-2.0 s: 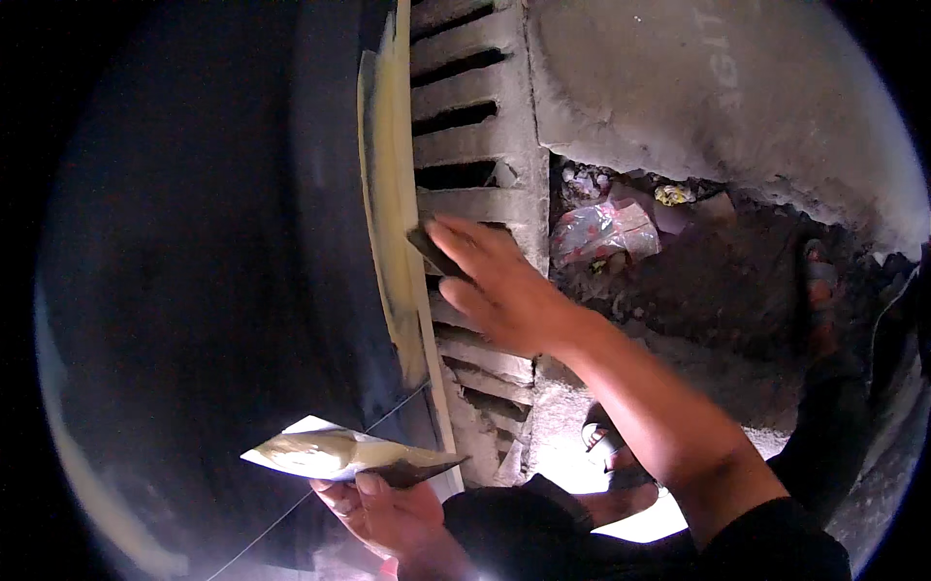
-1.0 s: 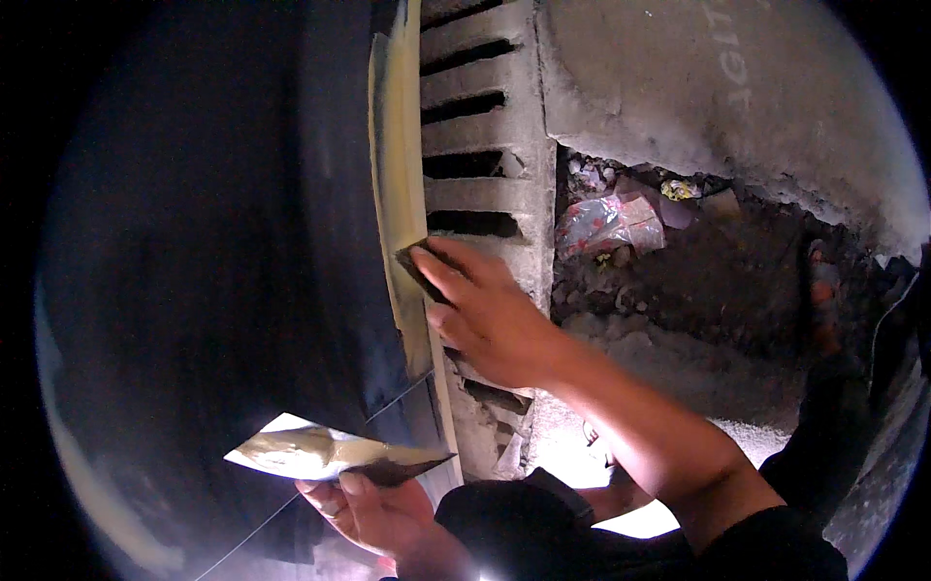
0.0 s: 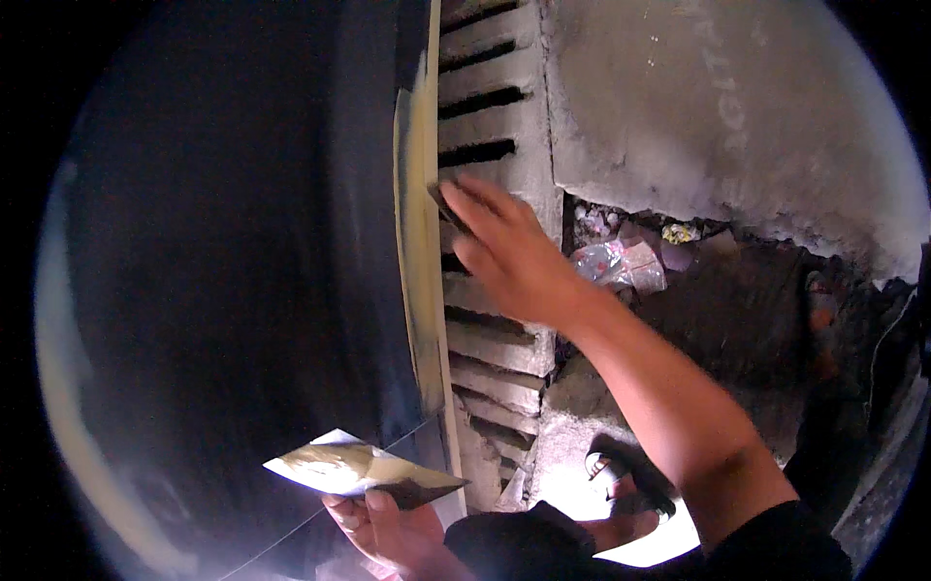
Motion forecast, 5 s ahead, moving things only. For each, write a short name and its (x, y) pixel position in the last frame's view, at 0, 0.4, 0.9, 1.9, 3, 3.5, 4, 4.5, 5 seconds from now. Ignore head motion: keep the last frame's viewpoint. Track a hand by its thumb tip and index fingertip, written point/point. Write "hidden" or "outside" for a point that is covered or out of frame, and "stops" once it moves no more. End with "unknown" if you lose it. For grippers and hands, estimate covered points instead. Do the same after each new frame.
metal plate with yellow putty: (365, 471) (362, 471) (355, 462) (347, 478) (353, 461) (354, 468) (347, 470) (348, 476) (354, 482)
dark metal putty scraper: (452, 209) (408, 182) (438, 368) (448, 381) (429, 293) (429, 313) (444, 381) (426, 282) (431, 111)
left hand: (369, 493)/(325, 469) (366, 495)/(326, 467) (364, 491)/(321, 459) (354, 504)/(308, 481) (360, 492)/(318, 466) (360, 496)/(318, 468) (352, 501)/(313, 468) stops
right hand: (461, 247)/(453, 191) (421, 218)/(404, 168) (452, 407)/(433, 359) (454, 419)/(434, 387) (451, 338)/(423, 301) (452, 349)/(419, 318) (462, 415)/(429, 393) (451, 323)/(416, 300) (453, 151)/(429, 111)

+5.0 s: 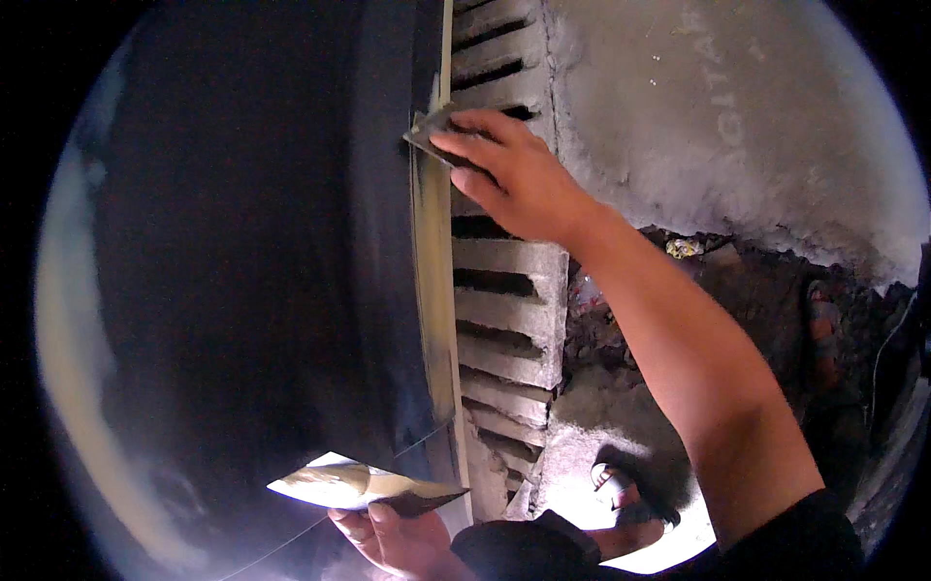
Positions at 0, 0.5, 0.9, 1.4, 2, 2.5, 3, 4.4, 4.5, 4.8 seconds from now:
metal plate with yellow putty: (367, 487) (366, 484) (354, 483) (354, 489) (349, 486) (388, 456) (509, 383) (666, 385) (664, 390) (636, 279)
dark metal putty scraper: (441, 138) (457, 303) (436, 296) (465, 313) (460, 333) (525, 454) (680, 406) (878, 460) (883, 404) hidden
left hand: (368, 511)/(327, 480) (370, 509)/(326, 482) (359, 508)/(320, 480) (358, 512)/(316, 487) (355, 509)/(315, 483) (389, 485)/(359, 449) (486, 414)/(486, 369) (622, 404)/(664, 310) (624, 407)/(664, 314) (601, 348)/(603, 223)
right hand: (462, 175)/(439, 138) (478, 332)/(451, 305) (461, 338)/(433, 306) (484, 356)/(465, 318) (476, 380)/(457, 342) (545, 496)/(501, 460) (717, 427)/(664, 359) unknown

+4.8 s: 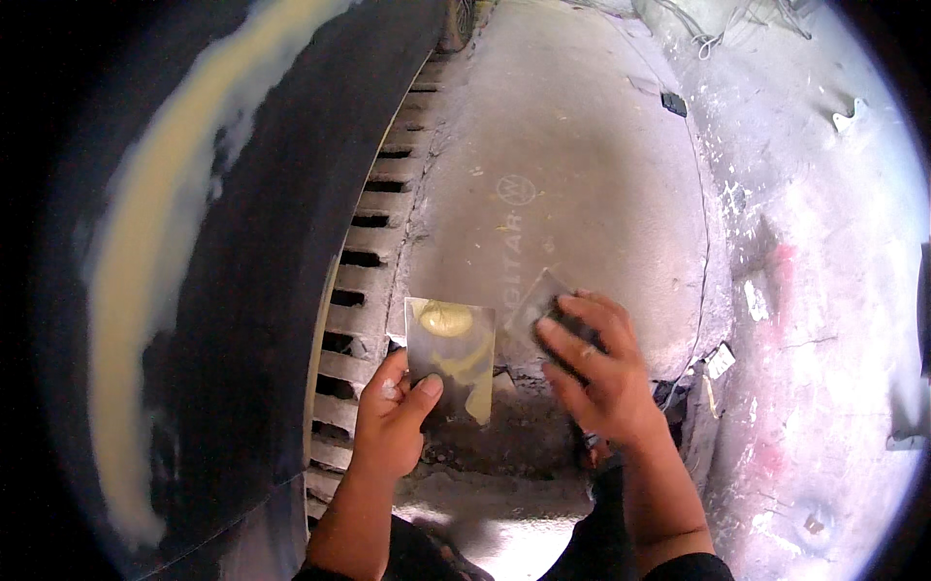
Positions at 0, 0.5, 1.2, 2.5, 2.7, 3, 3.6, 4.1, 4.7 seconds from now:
metal plate with yellow putty: (451, 362) (409, 333) (327, 436) (335, 439) (334, 442) (332, 442) (335, 436) (335, 433) (320, 427)
dark metal putty scraper: (553, 318) (521, 329) (366, 276) (355, 250) (358, 244) (352, 252) (369, 215) (362, 204) (339, 283)
left hand: (441, 380)/(441, 345) (405, 368)/(398, 341) (346, 453)/(322, 432) (340, 449)/(312, 429) (335, 449)/(306, 430) (316, 445)/(302, 428) (336, 445)/(307, 425) (336, 442)/(309, 424) (325, 439)/(296, 417)
right hand: (560, 369)/(543, 328) (525, 370)/(513, 332) (369, 296)/(362, 262) (365, 272)/(346, 245) (371, 268)/(353, 241) (362, 274)/(346, 244) (368, 236)/(364, 206) (364, 225)/(361, 199) (338, 306)/(335, 269)

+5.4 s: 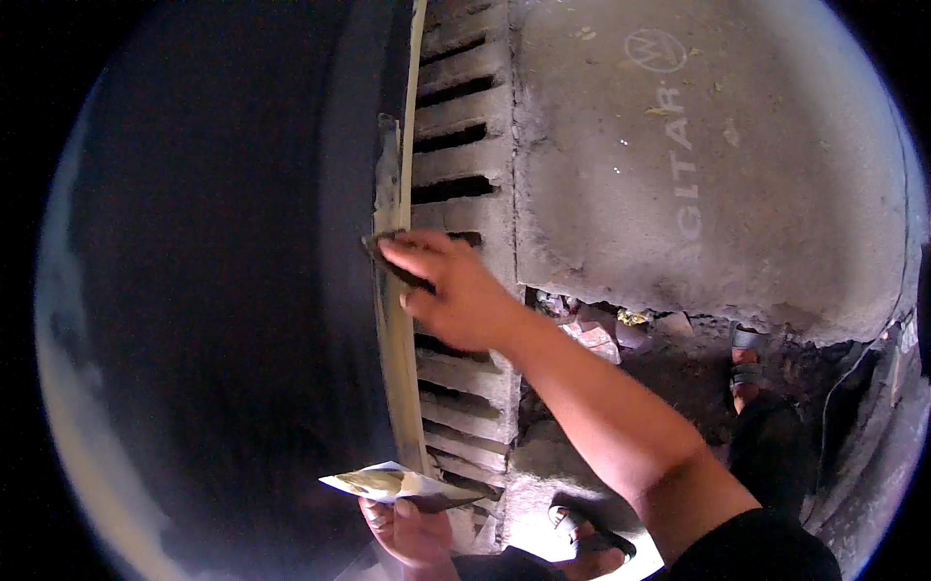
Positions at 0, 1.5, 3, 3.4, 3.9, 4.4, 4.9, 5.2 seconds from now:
metal plate with yellow putty: (402, 487) (404, 486) (379, 464) (407, 480) (401, 485) (405, 487) (396, 485) (396, 483)
dark metal putty scraper: (399, 260) (414, 154) (450, 473) (422, 157) (393, 191) (399, 163) (405, 233) (410, 271)
left hand: (405, 503)/(371, 480) (397, 501)/(367, 470) (400, 489)/(355, 457) (412, 501)/(365, 478) (405, 507)/(359, 484) (408, 510)/(364, 484) (401, 508)/(360, 481) (387, 505)/(357, 474)
right hand: (415, 292)/(388, 245) (419, 194)/(401, 149) (495, 491)/(442, 450) (439, 194)/(414, 148) (424, 222)/(383, 187) (425, 218)/(387, 181) (428, 283)/(392, 243) (430, 290)/(395, 258)

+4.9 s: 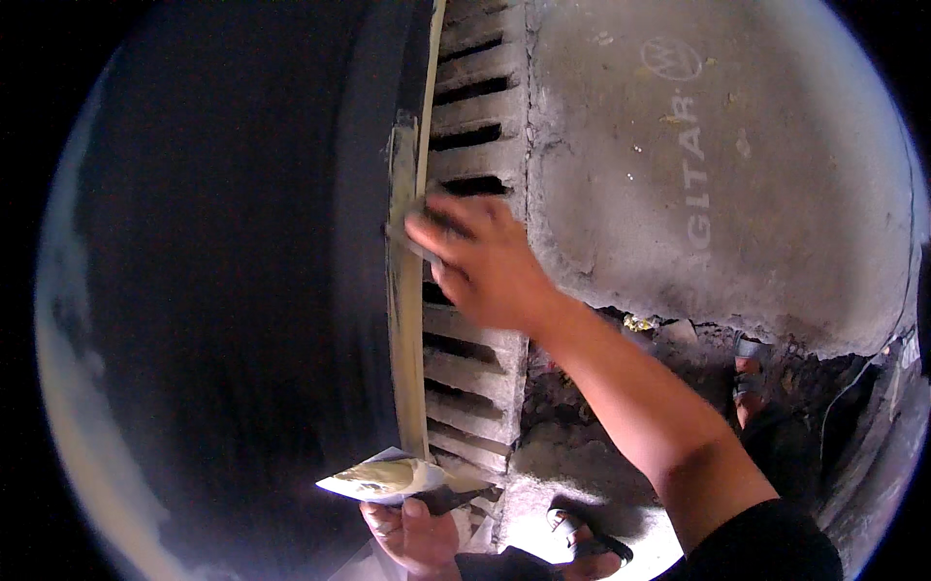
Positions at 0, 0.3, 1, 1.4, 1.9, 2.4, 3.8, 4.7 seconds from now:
metal plate with yellow putty: (403, 481) (403, 479) (405, 481) (393, 476) (399, 454) (384, 469) (392, 494) (383, 492)
dark metal putty scraper: (423, 229) (426, 267) (431, 135) (415, 309) (523, 387) (503, 293) (417, 158) (422, 340)
left hand: (408, 504)/(367, 476) (394, 500)/(362, 469) (409, 503)/(365, 476) (400, 499)/(355, 470) (421, 488)/(371, 460) (398, 498)/(350, 470) (399, 519)/(354, 491) (392, 518)/(343, 490)
right hand: (443, 280)/(410, 238) (445, 287)/(412, 254) (436, 180)/(416, 134) (433, 345)/(401, 299) (533, 427)/(512, 388) (512, 326)/(489, 272) (427, 180)/(408, 148) (433, 366)/(410, 321)

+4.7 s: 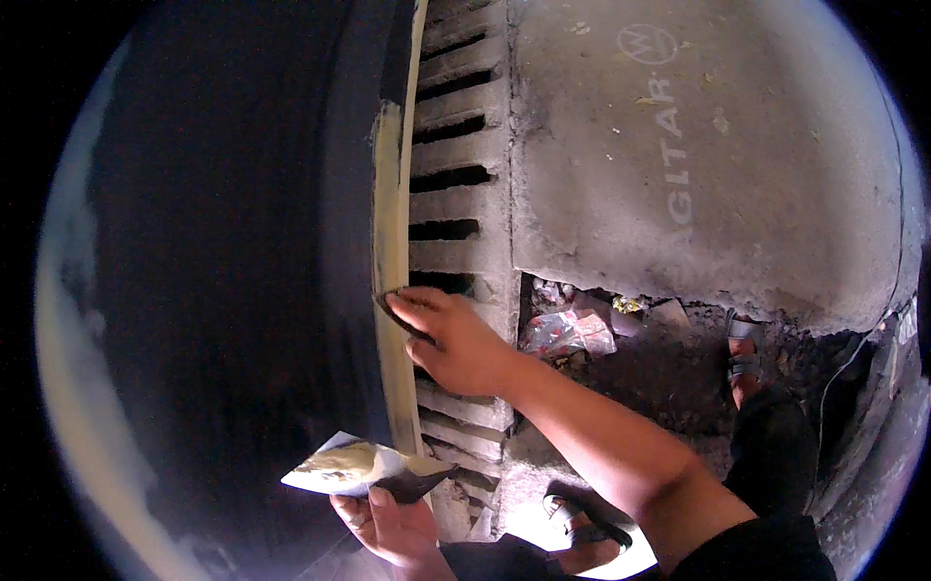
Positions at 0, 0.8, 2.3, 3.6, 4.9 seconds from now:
metal plate with yellow putty: (368, 469) (377, 464) (370, 470) (385, 481) (440, 501)
dark metal putty scraper: (406, 318) (407, 106) (396, 140) (412, 122) (433, 429)
left hand: (376, 495)/(329, 467) (381, 489)/(336, 463) (377, 493)/(331, 464) (386, 499)/(352, 475) (426, 510)/(413, 470)
right hand: (417, 344)/(394, 300) (408, 135)/(401, 102) (398, 176)/(389, 137) (410, 150)/(405, 115) (411, 146)/(416, 126)

